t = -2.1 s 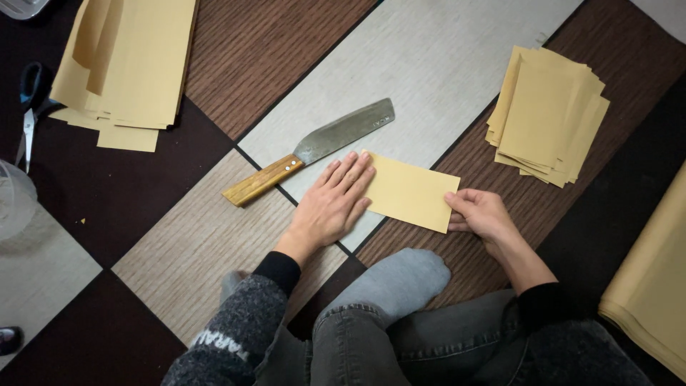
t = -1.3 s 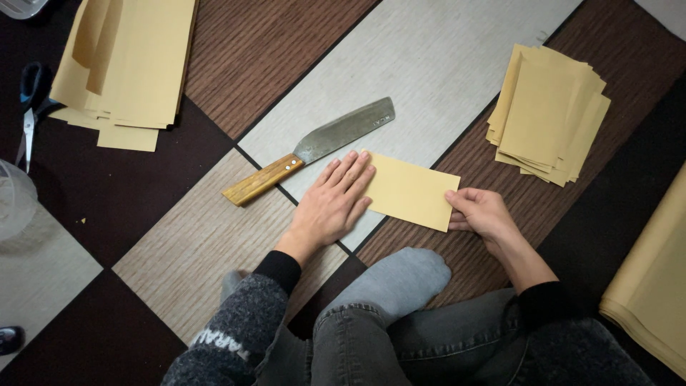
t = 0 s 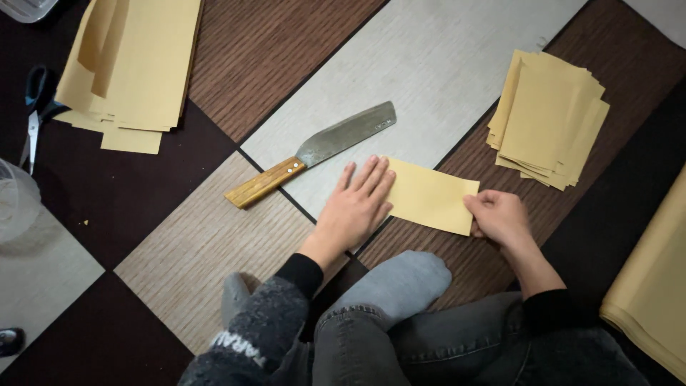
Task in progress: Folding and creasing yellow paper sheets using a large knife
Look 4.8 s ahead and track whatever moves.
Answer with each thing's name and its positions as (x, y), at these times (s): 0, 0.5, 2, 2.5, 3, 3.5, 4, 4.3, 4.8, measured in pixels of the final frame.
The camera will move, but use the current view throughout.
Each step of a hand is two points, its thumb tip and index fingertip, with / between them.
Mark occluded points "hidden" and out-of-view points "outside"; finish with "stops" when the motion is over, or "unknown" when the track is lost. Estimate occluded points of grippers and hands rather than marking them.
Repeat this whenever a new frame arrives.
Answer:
folded yellow paper sheet: (428, 196) (430, 198) (434, 196) (434, 198) (435, 199) (430, 198) (433, 197) (428, 197) (428, 215)
left hand: (392, 204)/(394, 171) (398, 208)/(401, 174) (386, 250)/(394, 210) (382, 250)/(390, 211) (384, 251)/(392, 213) (378, 205)/(394, 176) (374, 239)/(389, 216) (376, 241)/(385, 218) (378, 229)/(383, 211)
right hand: (468, 200)/(470, 207) (445, 178)/(457, 147) (404, 195)/(400, 167) (395, 201)/(388, 178) (397, 183)/(397, 161) (407, 188)/(394, 163) (401, 186)/(394, 161) (406, 181)/(407, 154) (431, 213)/(446, 195)

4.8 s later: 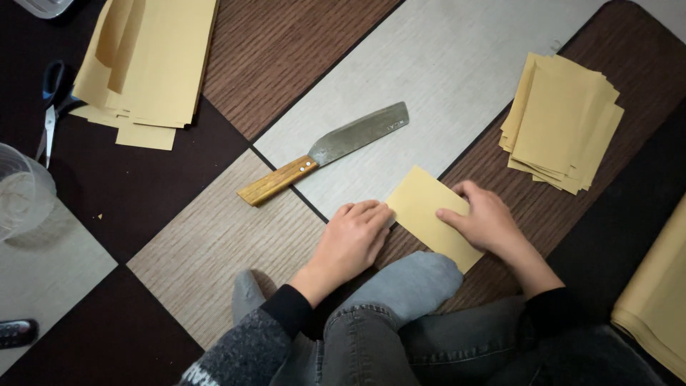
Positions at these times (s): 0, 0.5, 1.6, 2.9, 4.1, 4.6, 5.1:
folded yellow paper sheet: (435, 217) (457, 181) (435, 200) (480, 199) stops
large knife with wooden handle: (327, 150) (327, 150) (327, 150) (327, 161) (332, 182) stops
left hand: (385, 230)/(390, 211) (409, 186)/(397, 165) (410, 190)/(413, 198) (320, 187)/(304, 159) (314, 203)/(300, 180) stops
right hand: (439, 215)/(453, 197) (474, 183)/(467, 175) (443, 206)/(441, 211) (484, 206)/(471, 203) (492, 208)/(478, 208) stops

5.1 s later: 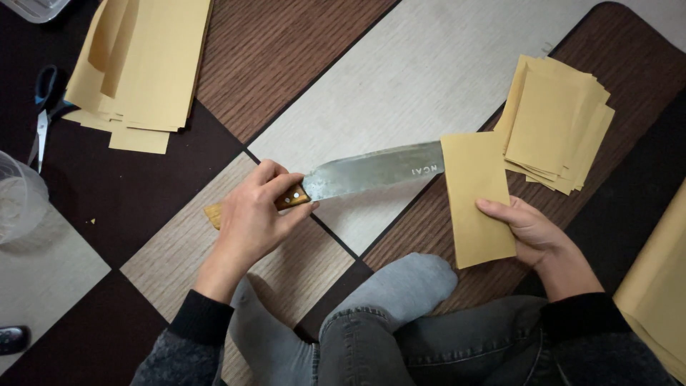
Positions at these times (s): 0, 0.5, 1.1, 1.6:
folded yellow paper sheet: (478, 198) (454, 209) (458, 212) (464, 217)
large knife with wooden handle: (329, 181) (379, 193) (377, 185) (344, 192)
left hand: (312, 204)/(300, 181) (360, 208)/(357, 186) (357, 207)/(353, 178) (326, 209)/(323, 186)
right hand: (485, 207)/(471, 209) (459, 217)/(458, 223) (461, 222)/(464, 227) (468, 225)/(462, 230)

